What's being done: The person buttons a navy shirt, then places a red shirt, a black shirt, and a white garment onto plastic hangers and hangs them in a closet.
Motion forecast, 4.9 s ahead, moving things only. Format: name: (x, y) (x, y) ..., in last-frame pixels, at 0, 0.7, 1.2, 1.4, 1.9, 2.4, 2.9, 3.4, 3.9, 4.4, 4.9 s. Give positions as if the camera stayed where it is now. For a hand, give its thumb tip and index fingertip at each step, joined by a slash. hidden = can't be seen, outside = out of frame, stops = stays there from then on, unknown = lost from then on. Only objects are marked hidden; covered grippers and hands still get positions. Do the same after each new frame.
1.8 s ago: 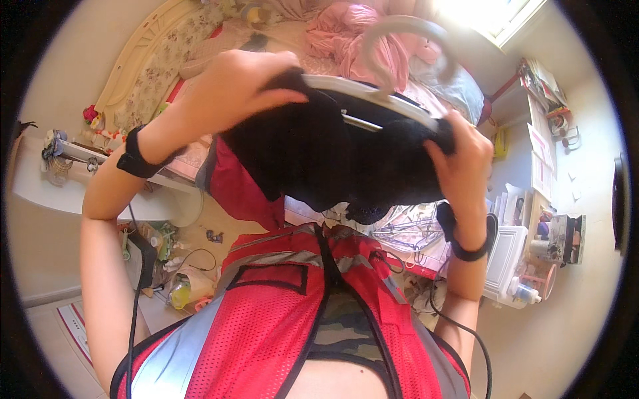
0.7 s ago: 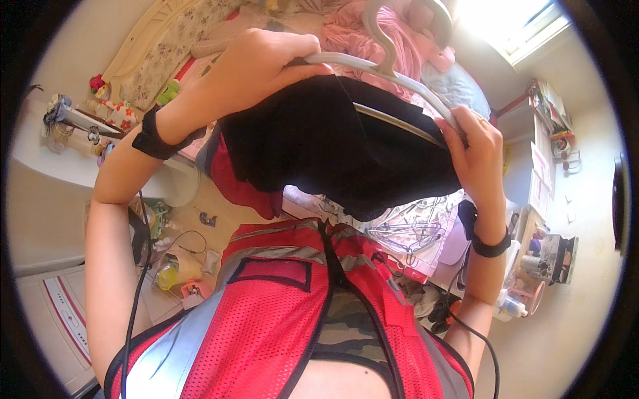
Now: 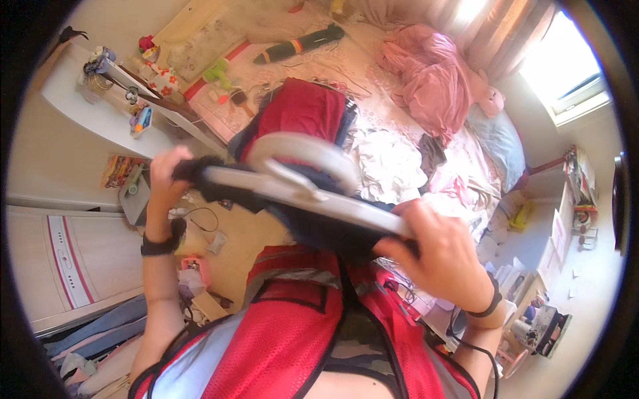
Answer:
black garment: (310, 219) (224, 163) (253, 127) (257, 136) (252, 159) (258, 158) (264, 145) (268, 141) (268, 144) (268, 142) (273, 138)
white plastic hanger: (308, 198) (214, 141) (237, 121) (238, 127) (231, 132) (237, 135) (249, 123) (249, 120) (251, 119) (249, 116) (258, 111)
small glass perfume bottle: hidden (257, 89) (257, 89) (257, 89) (258, 100) (248, 82) (270, 52) (296, 88) (297, 115) (328, 115) (331, 104)
left hand: (196, 174)/(186, 154) (181, 153)/(187, 118) (236, 126)/(236, 120) (235, 127)/(234, 122) (231, 135)/(232, 128) (237, 138)/(238, 131) (251, 125)/(251, 119) (250, 119)/(249, 116) (249, 120)/(252, 115) (249, 116)/(249, 113) (258, 111)/(258, 108)
right hand: (384, 246)/(412, 230) (275, 156)/(278, 149) (264, 113)/(268, 109) (268, 86)/(274, 88) (255, 104)/(265, 99) (250, 88)/(252, 87) (288, 63)/(279, 67) (300, 100)/(304, 110) (300, 124)/(301, 132) (342, 124)/(340, 133) (343, 119)/(348, 128)

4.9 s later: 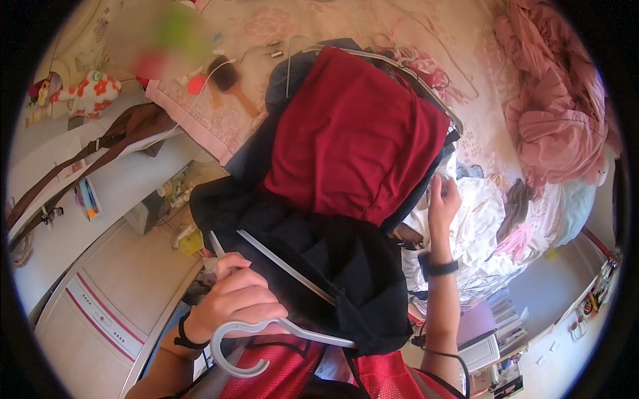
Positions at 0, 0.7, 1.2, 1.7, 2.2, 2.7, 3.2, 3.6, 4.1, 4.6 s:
black garment: (310, 259) (293, 229) (346, 224) (358, 178) (356, 172) stops
white plastic hanger: (282, 322) (273, 300) (311, 184) (407, 74) (386, 71) hidden hidden hidden hidden hidden
small glass perfume bottle: (433, 195) (288, 93) (250, 74) hidden hidden hidden hidden hidden hidden hidden
white floral top: (471, 219) (471, 219) (471, 219) (471, 219) (471, 219) (471, 219) (471, 219) (433, 296) (407, 277) (419, 237)
left hand: (284, 328)/(280, 316) (275, 309)/(271, 293) (327, 201)/(299, 178) (392, 77)/(375, 56) (349, 173)/(358, 147) (327, 276)/(329, 261) (391, 282)/(389, 275) (430, 289)/(428, 290) (400, 305)/(405, 287) (413, 275)/(413, 266)
right hand: (435, 175)/(437, 189) (283, 102)/(294, 102) (470, 187)/(460, 186) (413, 274)/(410, 273) (395, 298)/(392, 297) (420, 305)/(420, 303) (455, 285)/(452, 285) (386, 381)/(384, 376) (450, 303)/(447, 303) (431, 285)/(433, 284)

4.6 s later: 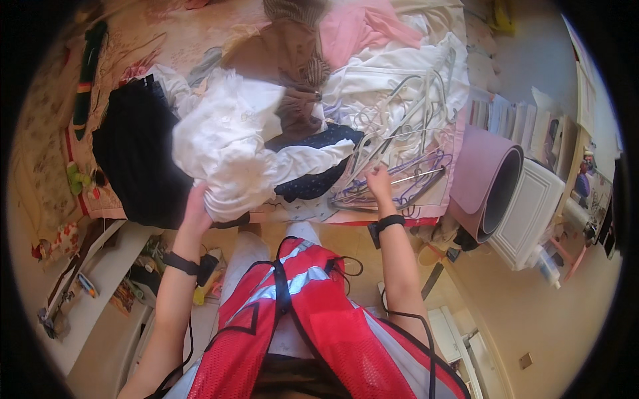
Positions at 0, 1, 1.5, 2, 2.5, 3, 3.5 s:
white floral top: (228, 145) (237, 150) (235, 156) (236, 177) (255, 236) (212, 318) (217, 364)
thin metal hanger: (384, 145) (385, 120) (369, 127) (363, 134) (338, 155) hidden hidden
left hand: (208, 180)/(219, 172) (233, 194)/(237, 184) (233, 198)/(237, 187) (218, 222)/(220, 199) (212, 352)/(215, 319) (194, 377)/(199, 371) (95, 356)/(64, 325)
right hand: (367, 171)/(375, 169) (360, 125)/(358, 128) (342, 168)/(350, 165) (352, 180)/(344, 162) (293, 238)/(281, 219) unknown

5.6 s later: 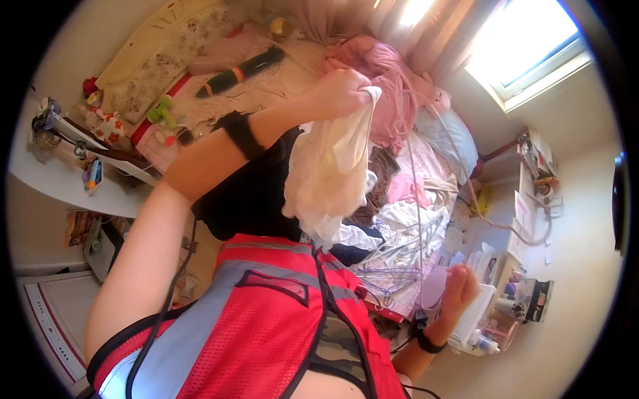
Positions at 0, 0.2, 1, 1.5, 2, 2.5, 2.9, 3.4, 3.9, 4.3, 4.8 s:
white floral top: (329, 170) (309, 144) (402, 200) (376, 176) (360, 142) (337, 140) (368, 179) (371, 191) (370, 190) (378, 196) (374, 174)
thin metal hanger: (477, 212) (473, 241) (458, 187) (469, 141) (451, 85) (375, 30) (332, 70) (357, 87) (361, 89) (403, 130) (395, 108)
left hand: (376, 90)/(362, 99) (368, 77)/(358, 78) (433, 163)/(459, 140) (446, 124)/(438, 114) (423, 76)/(409, 79) (350, 37)/(344, 48) (298, 66)/(293, 69) (324, 90)/(319, 90) (329, 94)/(325, 92) (374, 130)/(371, 122) (326, 89)/(321, 84)
right hand: (461, 266)/(448, 273) (457, 284)/(442, 289) (435, 238)/(425, 238) (471, 265)/(473, 263) (364, 185)/(374, 167) (368, 191)/(377, 187) (435, 221)/(445, 221) (465, 185)/(479, 183) (462, 199)/(462, 190) (451, 167)/(457, 162) (471, 193)/(475, 206)

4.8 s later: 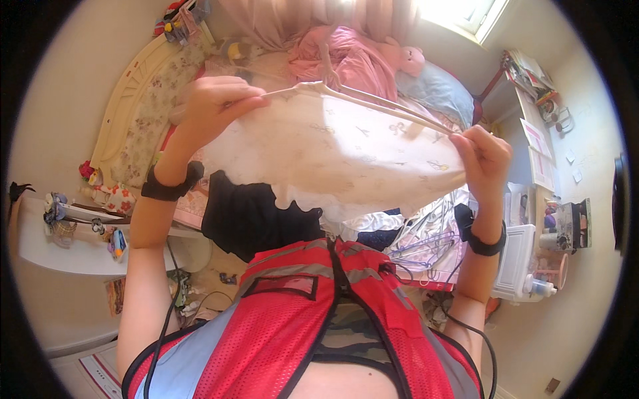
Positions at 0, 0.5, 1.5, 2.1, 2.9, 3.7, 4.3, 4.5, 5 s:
white floral top: (334, 155) (345, 179) (361, 197) (331, 184) (368, 149) (252, 250) (368, 212) (377, 218) (346, 227)
thin metal hanger: (327, 84) (427, 144) (434, 136) (391, 76) (302, 56) (141, 210) (409, 149) (422, 161) hidden
left hand: (260, 97)/(256, 94) (288, 134)/(281, 140) (311, 184)/(322, 161) (358, 96)/(354, 109) (269, 33)/(292, 15) (152, 220)/(149, 178) (307, 211)/(317, 201) (289, 231)/(299, 223) (235, 232)/(244, 226)
right hand: (451, 134)/(462, 146) (424, 141)/(424, 146) (434, 116)/(427, 138) (419, 97)/(425, 75) unknown

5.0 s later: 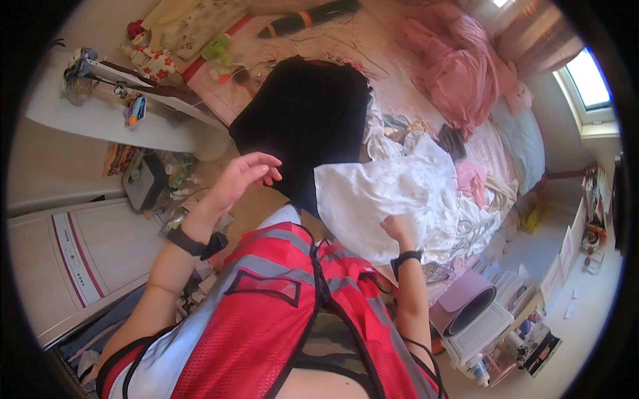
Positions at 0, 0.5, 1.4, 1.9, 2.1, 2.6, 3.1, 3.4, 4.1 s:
white plastic hanger: hidden (311, 49) (304, 44) (304, 52) (305, 51) (305, 53) (308, 43) (299, 63) (314, 56)
left hand: (266, 169)/(279, 165) (294, 109)/(297, 99) (324, 105)/(318, 97) (305, 83)/(306, 84) (306, 75)/(305, 66) (302, 71)/(303, 69) (307, 61)/(307, 60) (292, 78)/(295, 72) (289, 88)/(290, 83)
right hand: (380, 226)/(384, 224) (371, 188)/(374, 186) (345, 79)/(349, 68) (331, 96)/(333, 85) (336, 88)/(347, 80) (330, 88)/(342, 82) (343, 77)/(353, 76) (335, 104)/(337, 94) (344, 86)/(351, 84)

